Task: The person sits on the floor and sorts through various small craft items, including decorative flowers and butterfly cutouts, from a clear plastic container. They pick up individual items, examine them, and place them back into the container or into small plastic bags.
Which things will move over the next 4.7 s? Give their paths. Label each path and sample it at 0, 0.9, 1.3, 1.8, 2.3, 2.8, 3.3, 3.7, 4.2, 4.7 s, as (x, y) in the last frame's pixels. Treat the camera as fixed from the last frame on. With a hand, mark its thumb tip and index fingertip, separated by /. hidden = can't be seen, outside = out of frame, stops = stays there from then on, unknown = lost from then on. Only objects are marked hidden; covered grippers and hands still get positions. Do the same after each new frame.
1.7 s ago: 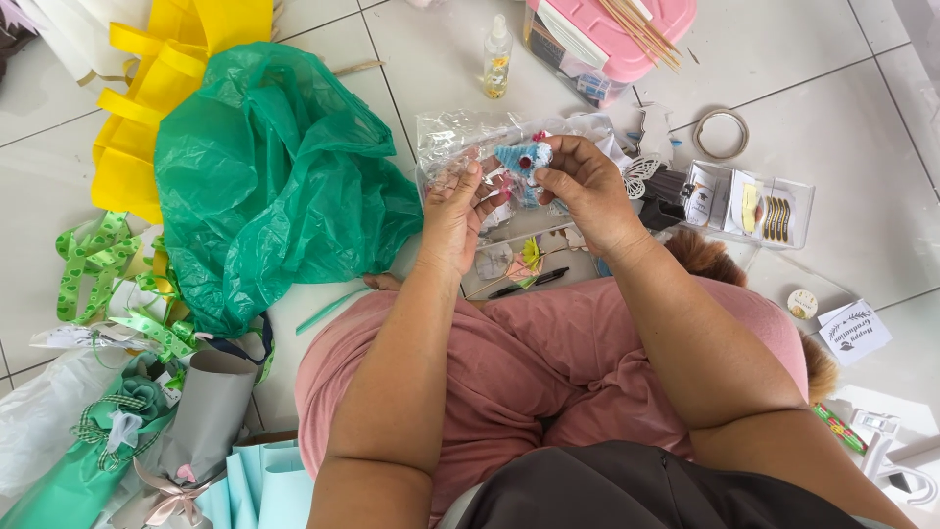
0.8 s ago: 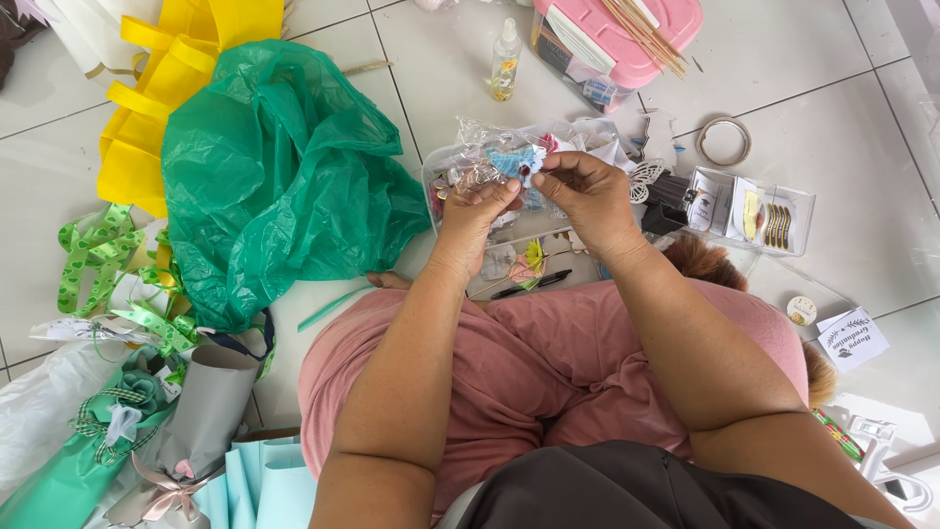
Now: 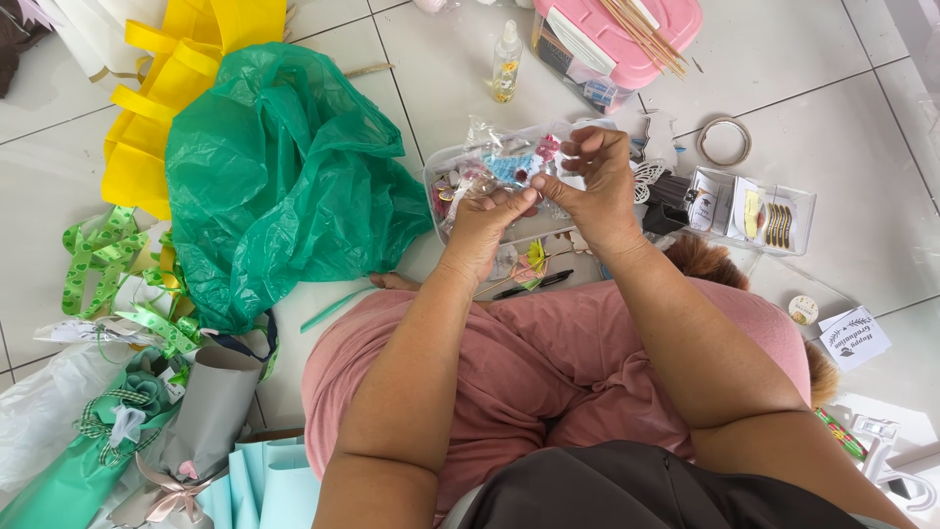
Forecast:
blue crocheted ornament: (513, 168) (535, 168) (542, 167) (529, 192) (536, 199) (539, 203) (544, 204) (548, 203) (544, 210) (551, 241)
small clear plastic bag: (496, 162) (535, 166) (545, 166) (535, 175) (536, 177) (540, 184) (543, 185) (546, 181) (543, 189) (543, 218)
left hand: (530, 194)/(526, 197) (507, 182)/(508, 180) (520, 196)/(520, 183) (511, 175)/(505, 180) (523, 177)/(517, 155) (514, 173)/(514, 162) (512, 170)/(514, 164) (519, 175)/(518, 159) (543, 230)/(543, 177) (546, 253)/(550, 218)
right hand: (531, 177)/(585, 150) (565, 164)/(566, 143) (595, 162)/(606, 118) (617, 150)/(587, 122) (561, 175)/(563, 144) (564, 172)/(562, 170) (568, 163)/(575, 160) (579, 158)/(582, 154) (596, 165)/(576, 174) (562, 252)/(543, 239)

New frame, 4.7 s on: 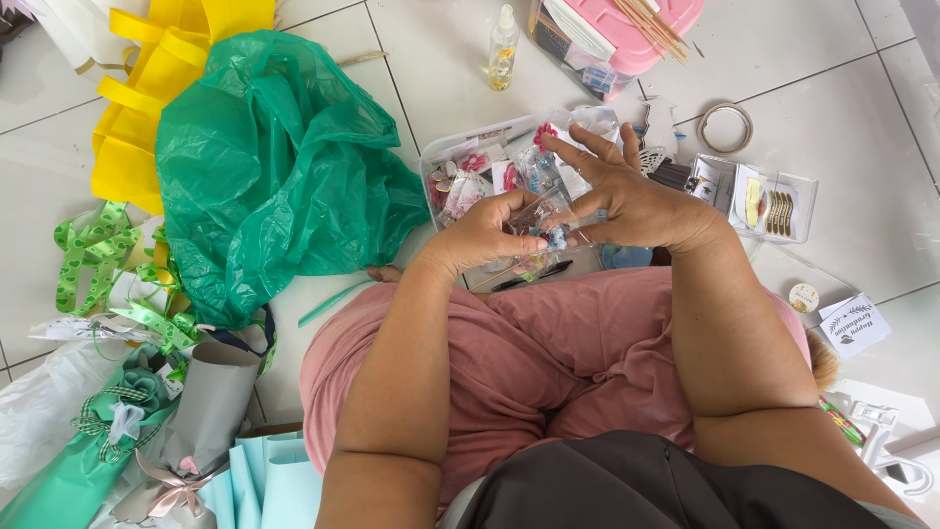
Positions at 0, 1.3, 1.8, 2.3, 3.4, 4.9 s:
blue crocheted ornament: (552, 232) (535, 361) outside outside outside (350, 429)
small clear plastic bag: (543, 209) (546, 384) outside outside outside (358, 446)
left hand: (546, 244)/(550, 208) (513, 385)/(568, 310) outside/(213, 518) outside outside (340, 487)/(349, 474)
right hand: (563, 243)/(543, 230) (551, 354)/(544, 357) (300, 474)/(292, 445) outside (268, 492)/(245, 479) (401, 462)/(396, 457)

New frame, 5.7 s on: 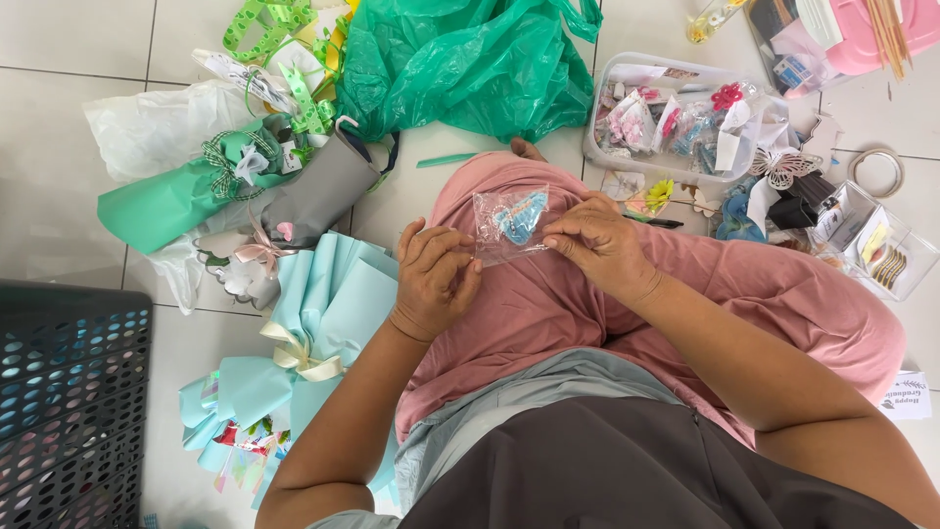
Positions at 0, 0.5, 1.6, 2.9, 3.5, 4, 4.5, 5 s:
blue crocheted ornament: (519, 220) (521, 216) (522, 191) (732, 91) (678, 108) stops
small clear plastic bag: (511, 225) (514, 220) (509, 201) (745, 79) (692, 93) stops
small white printed card: hidden hidden hidden hidden (760, 132) (744, 147) (844, 112) (840, 117)
left hand: (477, 260)/(469, 266) (476, 244)/(472, 258) (496, 241)/(513, 207) (706, 75)/(725, 61) (663, 100)/(670, 96) (663, 94)/(668, 88) stops
right hand: (545, 236)/(546, 229) (552, 227)/(562, 197) (514, 257)/(517, 212) (741, 153)/(742, 143) (750, 145)/(758, 152) (765, 137)/(764, 137) (854, 122)/(858, 118) (858, 121)/(861, 115)

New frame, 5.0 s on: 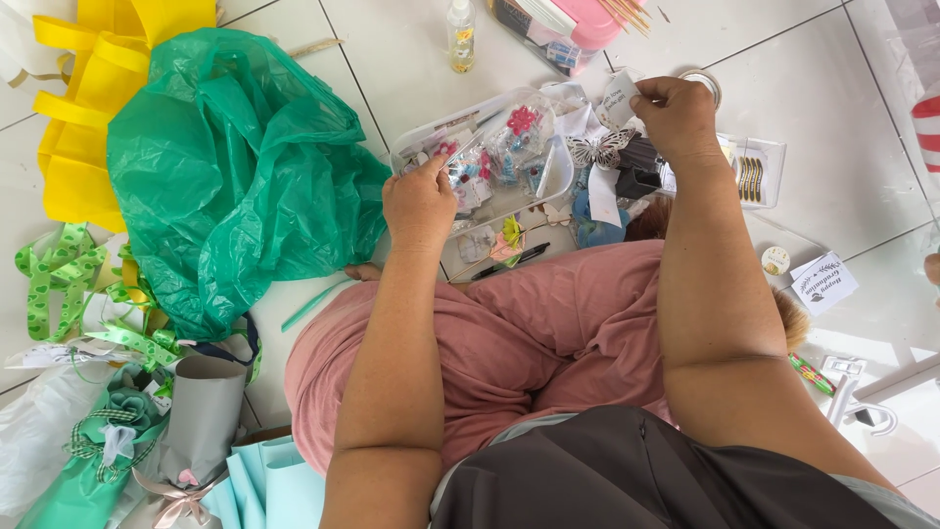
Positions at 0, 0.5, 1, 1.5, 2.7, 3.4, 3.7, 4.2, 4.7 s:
blue crocheted ornament: (467, 170) (463, 167) (458, 159) (453, 157) (445, 148) (437, 142) stops
small clear plastic bag: (473, 154) (468, 153) (459, 148) (452, 147) (444, 140) (438, 135) stops
small white printed card: (618, 100) (573, 119) hidden hidden hidden hidden hidden hidden hidden
left hand: (442, 171)/(446, 158) (440, 167)/(445, 154) (430, 165)/(432, 153) (427, 161)/(430, 149) (419, 153)/(427, 137) (413, 153)/(416, 139) stops
right hand: (634, 99)/(636, 89) (588, 115)/(582, 102) (547, 152)/(540, 139) (523, 169)/(507, 164) (508, 118)/(509, 91) (510, 83)/(503, 79) (563, 151)/(552, 131) (553, 145)/(548, 147) (547, 176)/(543, 178)

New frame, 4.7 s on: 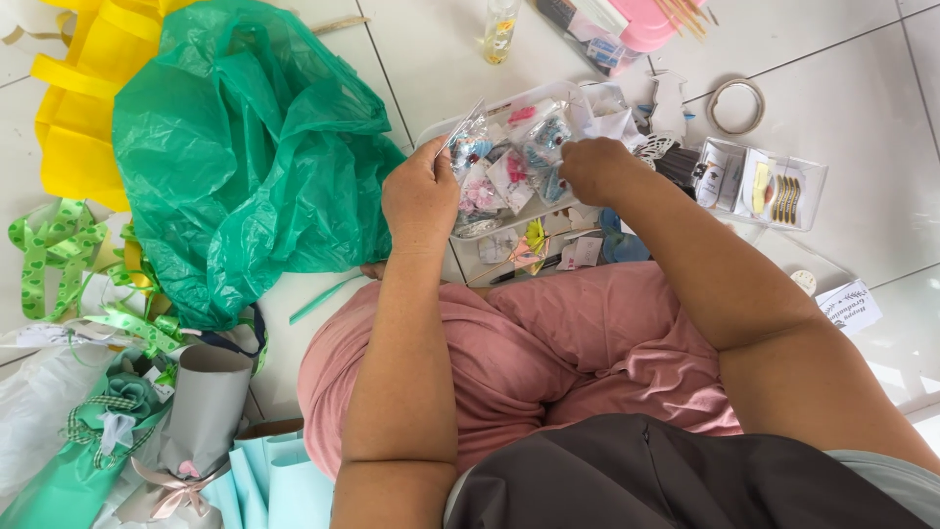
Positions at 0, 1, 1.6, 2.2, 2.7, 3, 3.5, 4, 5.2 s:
blue crocheted ornament: (472, 148) (477, 147) (476, 151) (491, 185) (493, 185) (484, 163) (461, 140) (463, 142) (468, 146)
small clear plastic bag: (470, 140) (475, 140) (474, 143) (490, 176) (492, 175) (483, 155) (457, 130) (459, 134) (462, 137)
left hand: (442, 154)/(446, 142) (445, 153)/(448, 141) (446, 155)/(451, 142) (465, 172)/(467, 162) (465, 173)/(469, 162) (454, 165)/(458, 148) (425, 149)/(432, 133) stops
right hand: (578, 183)/(574, 185) (515, 205)/(507, 193) (547, 188)/(540, 165) (827, 243)/(852, 235) (787, 269)/(815, 249) (682, 185)/(689, 146) (493, 239)/(479, 227) (507, 243)/(500, 228) (467, 218)/(469, 214)

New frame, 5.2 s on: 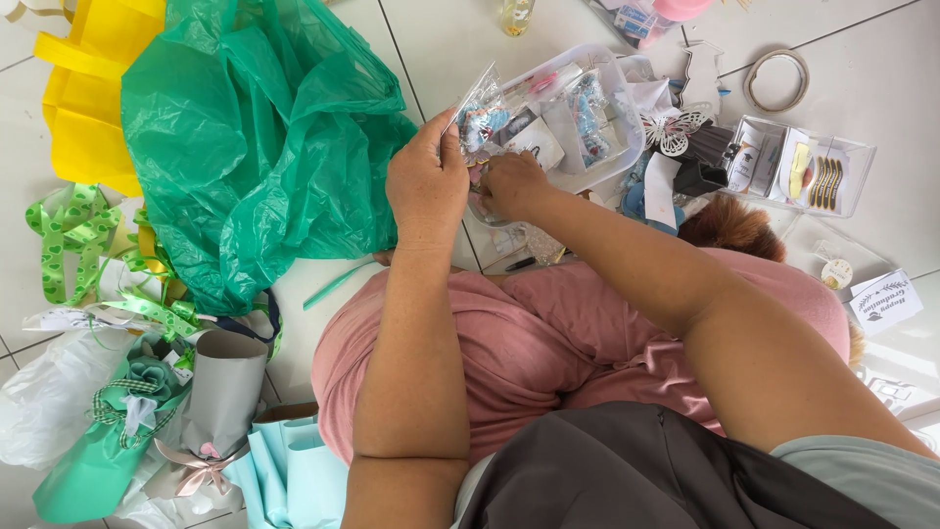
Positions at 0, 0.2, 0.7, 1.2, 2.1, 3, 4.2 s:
blue crocheted ornament: (486, 123) (490, 120) (502, 132) (499, 144) (474, 121) (481, 125) hidden
small clear plastic bag: (480, 113) (486, 110) (495, 124) (493, 135) (467, 108) (474, 115) hidden
small pink ornament: hidden (484, 186) (870, 126) (750, 174) hidden hidden hidden
white rectangular hair clip: hidden hidden hidden hidden hidden (552, 147) (596, 180)
left hand: (447, 128)/(454, 112) (451, 128)/(459, 114) (463, 137)/(466, 127) (467, 147)/(465, 135) (434, 131)/(440, 114) (443, 130)/(449, 117) (584, 181)/(593, 151)
right hand: (484, 199)/(486, 195) (490, 191)/(496, 188) (876, 132)/(872, 142) (761, 172)/(750, 168) (479, 184)/(478, 168) (575, 145)/(565, 127) (622, 193)/(620, 180)

